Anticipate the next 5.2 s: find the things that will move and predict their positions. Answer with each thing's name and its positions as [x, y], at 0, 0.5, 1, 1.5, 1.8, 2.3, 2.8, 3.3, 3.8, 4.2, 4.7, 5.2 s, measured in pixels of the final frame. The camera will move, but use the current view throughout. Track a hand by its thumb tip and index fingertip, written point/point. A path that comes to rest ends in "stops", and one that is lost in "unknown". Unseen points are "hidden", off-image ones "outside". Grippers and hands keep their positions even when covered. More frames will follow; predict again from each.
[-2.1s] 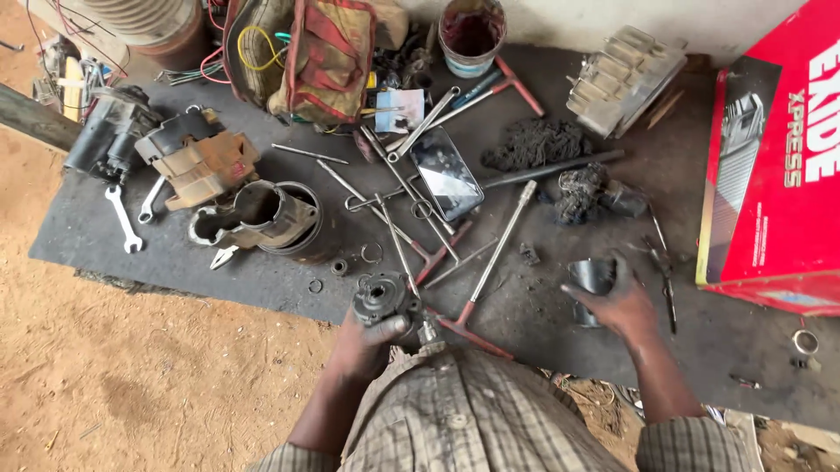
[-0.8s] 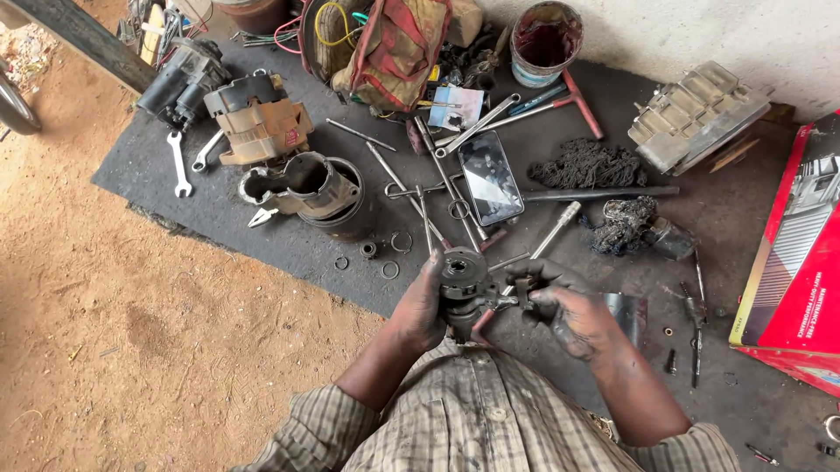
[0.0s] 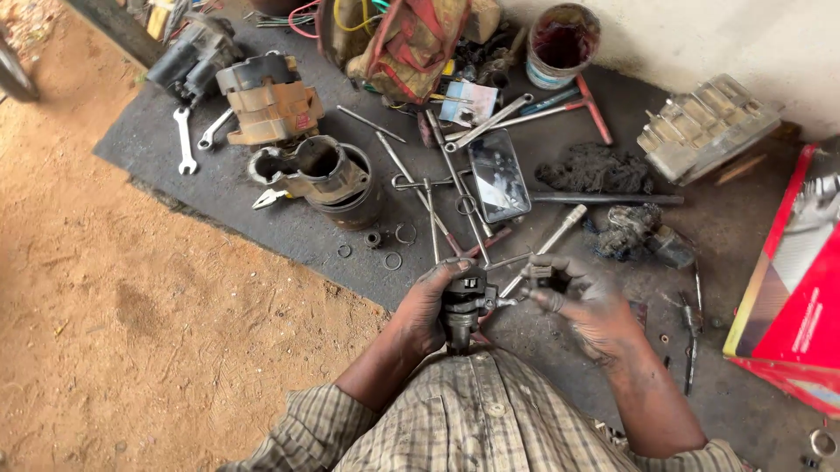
round starter drive gear assembly: [462, 296] [305, 223] [117, 118] [325, 77] [400, 118] [415, 143] [401, 139] [384, 160] [355, 173] [347, 183] [343, 185] [335, 169]
small metal solenoid plunger: [546, 275] hidden hidden hidden hidden hidden hidden hidden hidden hidden hidden [418, 125]
cast metal starter housing: [306, 167] [306, 167] [307, 142] [367, 161] [407, 182] [410, 174] [405, 175] [404, 191] [387, 194] [378, 203] [371, 202] [388, 169]
left hand: [465, 264]/[476, 264] [281, 187]/[306, 180] [71, 97]/[93, 82] [317, 64]/[333, 42] [401, 120]/[424, 98] [422, 154]/[434, 129] [410, 148]/[425, 126] [399, 171]/[407, 153] [378, 216]/[377, 158] [367, 227]/[371, 163] [360, 227]/[367, 167] [281, 100]/[292, 55]
right hand: [538, 302]/[533, 265] [514, 234]/[528, 208] [245, 161]/[250, 157] [380, 217]/[379, 197] [386, 212]/[432, 169] [417, 188]/[444, 151] [435, 179]/[442, 163] [423, 198]/[436, 174] [409, 202]/[405, 181] [397, 207]/[389, 198] [394, 201]/[381, 190] [525, 177]/[503, 182]

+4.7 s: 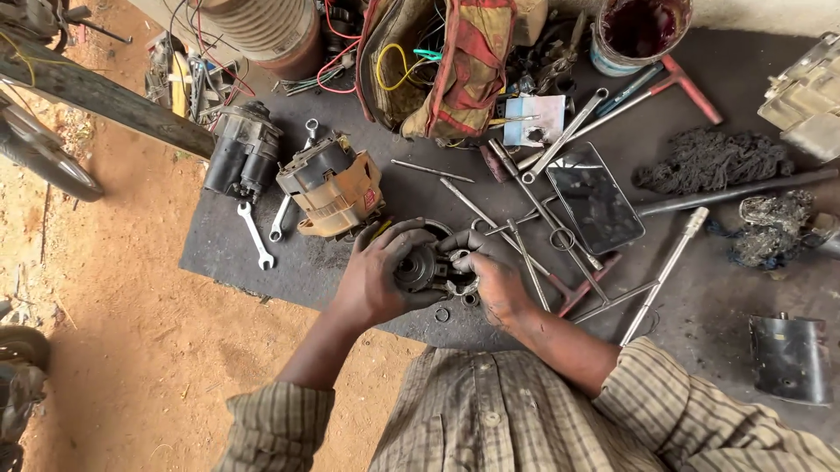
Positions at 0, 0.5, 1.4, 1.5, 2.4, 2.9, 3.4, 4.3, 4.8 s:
round starter drive gear assembly: [413, 266] [407, 255] [438, 223] [434, 225] [430, 219] [430, 217] [432, 222] [433, 219] [441, 211]
small metal solenoid plunger: hidden [568, 230] hidden hidden [480, 221] [486, 219] [488, 214] [492, 206] outside
cast metal starter housing: [444, 273] [475, 230] stops
left hand: [438, 303]/[431, 237] [334, 197]/[335, 147] [466, 250]/[452, 184] [457, 252]/[439, 182] [451, 252]/[429, 190] [450, 249]/[427, 189] [454, 258]/[429, 193] [469, 240]/[421, 195] [479, 235]/[434, 185]
right hand: [463, 262]/[446, 252] [598, 202]/[571, 210] [740, 238]/[784, 232] [759, 248]/[797, 247] [467, 242]/[457, 196] [473, 242]/[474, 211] [476, 238]/[464, 216] [479, 223]/[481, 211] outside

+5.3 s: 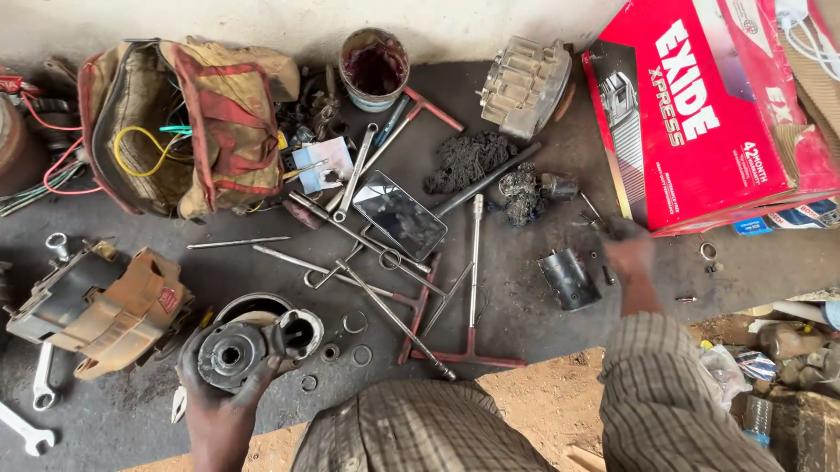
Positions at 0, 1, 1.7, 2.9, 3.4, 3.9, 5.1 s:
round starter drive gear assembly: [232, 354] [221, 365] [218, 363] [182, 399] [194, 398] [190, 399] [143, 450]
small metal solenoid plunger: [501, 254] [295, 308] [260, 358] [239, 386] [242, 390] [228, 401] [228, 402]
left hand: [273, 364]/[215, 330] [258, 382]/[183, 348] [260, 387]/[188, 344] [231, 419]/[137, 392] [243, 419]/[155, 389] [240, 424]/[153, 390] [194, 460]/[87, 420]
right hand: [603, 236]/[611, 226] [291, 316]/[286, 295] [256, 382]/[256, 350] [270, 394]/[213, 384] [257, 358]/[217, 361] [241, 397]/[226, 371] [253, 429]/[215, 394]

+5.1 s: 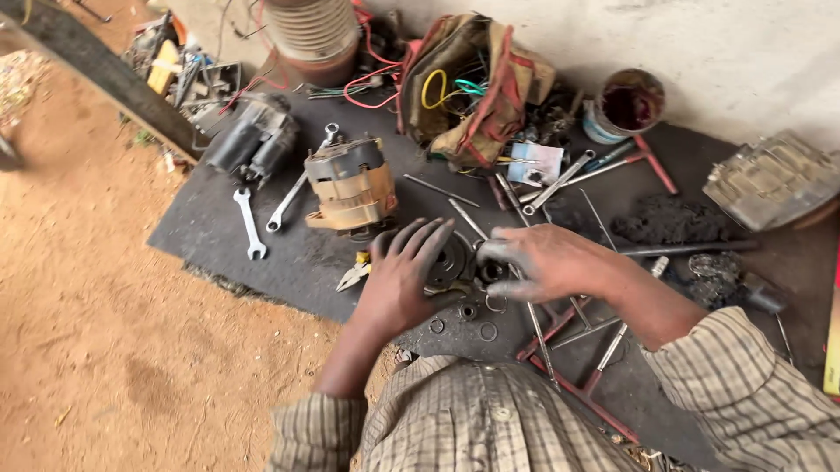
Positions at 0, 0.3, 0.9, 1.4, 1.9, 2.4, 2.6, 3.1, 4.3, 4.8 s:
round starter drive gear assembly: [445, 261] [441, 266] [443, 264] [438, 257] [473, 243] [492, 252] [486, 249] [487, 257] [505, 267] [500, 275]
small metal solenoid plunger: [492, 270] [485, 272] [485, 263] [517, 265] [578, 290] [650, 295] [661, 296] [686, 300] [736, 315] hidden
cylindrical starter solenoid: [764, 294] [764, 294] [764, 294] [764, 294] [764, 294] [764, 294] [764, 294] [764, 294] hidden [790, 341]
greasy grey-black cotton waste wad: [715, 278] [715, 278] [715, 278] [715, 278] [715, 278] [715, 278] [715, 278] [715, 278] [715, 278] [821, 311]
left hand: [460, 291]/[437, 218] [449, 303]/[439, 227] [448, 296]/[443, 226] [457, 293]/[440, 222] [460, 302]/[453, 225] [459, 301]/[449, 229] [452, 300]/[445, 223] [447, 297]/[433, 232] [435, 286]/[436, 252] [428, 297]/[381, 231]
right hand: [504, 299]/[487, 259] [485, 289]/[493, 256] [486, 279]/[507, 259] [519, 268]/[512, 254] [600, 284]/[565, 281] [675, 292]/[646, 292] [687, 293]/[657, 289] [710, 298]/[685, 290] [724, 335]/[743, 288] [793, 331]/[813, 305]

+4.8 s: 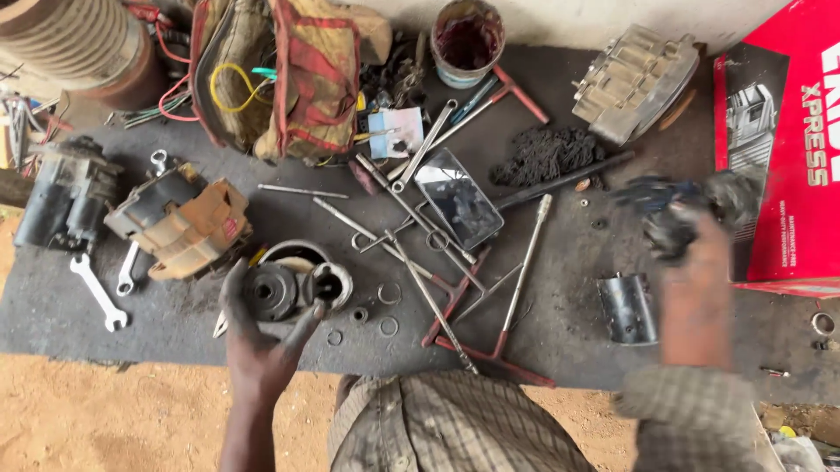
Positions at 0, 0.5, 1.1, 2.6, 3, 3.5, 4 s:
black cylindrical motor body with grey end cap: [627, 309] [627, 309] [627, 309] [627, 309] [627, 309] [652, 294] [684, 306]
cylindrical starter solenoid: [669, 232] [581, 304] [505, 334] [508, 237] [532, 243] [546, 257] [546, 257]
greasy grey-black cotton waste wad: [682, 199] [552, 248] [450, 320] [423, 298] [391, 298] [405, 304] [388, 336]
left hand: [318, 314]/[237, 265] [426, 323]/[394, 273] [438, 326]/[434, 315] [422, 333]/[423, 313] [396, 313]/[400, 295] [403, 332]/[398, 293] [473, 335]/[475, 276]
right hand: [676, 217]/[689, 185] [589, 257]/[557, 260] [521, 376]/[513, 324] [485, 263]/[501, 221] [518, 261]/[555, 233] [591, 305]/[659, 274] [575, 296]/[623, 244]

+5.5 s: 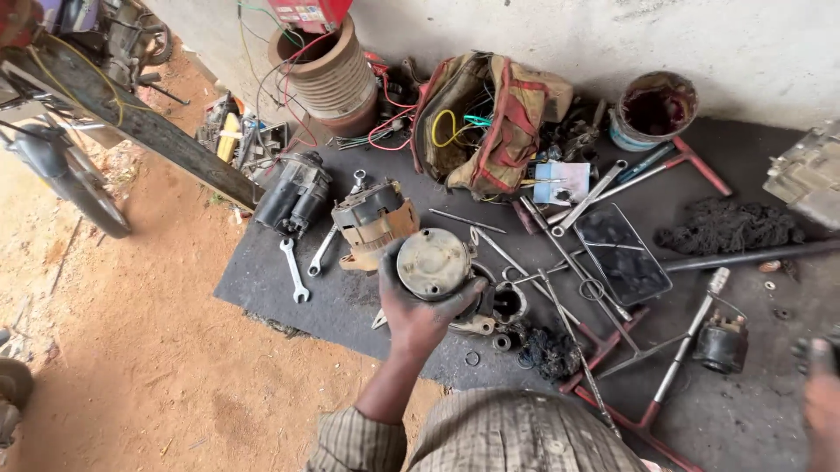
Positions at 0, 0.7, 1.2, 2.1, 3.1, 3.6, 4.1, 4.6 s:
black cylindrical motor body with grey end cap: [434, 266] [463, 273] [438, 292] [371, 336] [434, 305] [432, 297] [453, 283] [447, 293]
long thin through bolt: hidden [746, 263] [542, 218] hidden hidden hidden hidden hidden
left hand: [474, 284]/[412, 240] [490, 295]/[439, 235] [474, 315]/[454, 250] [492, 334]/[466, 267] [488, 330]/[462, 259] [485, 326]/[460, 255] [482, 323]/[457, 246] [489, 321]/[466, 245]

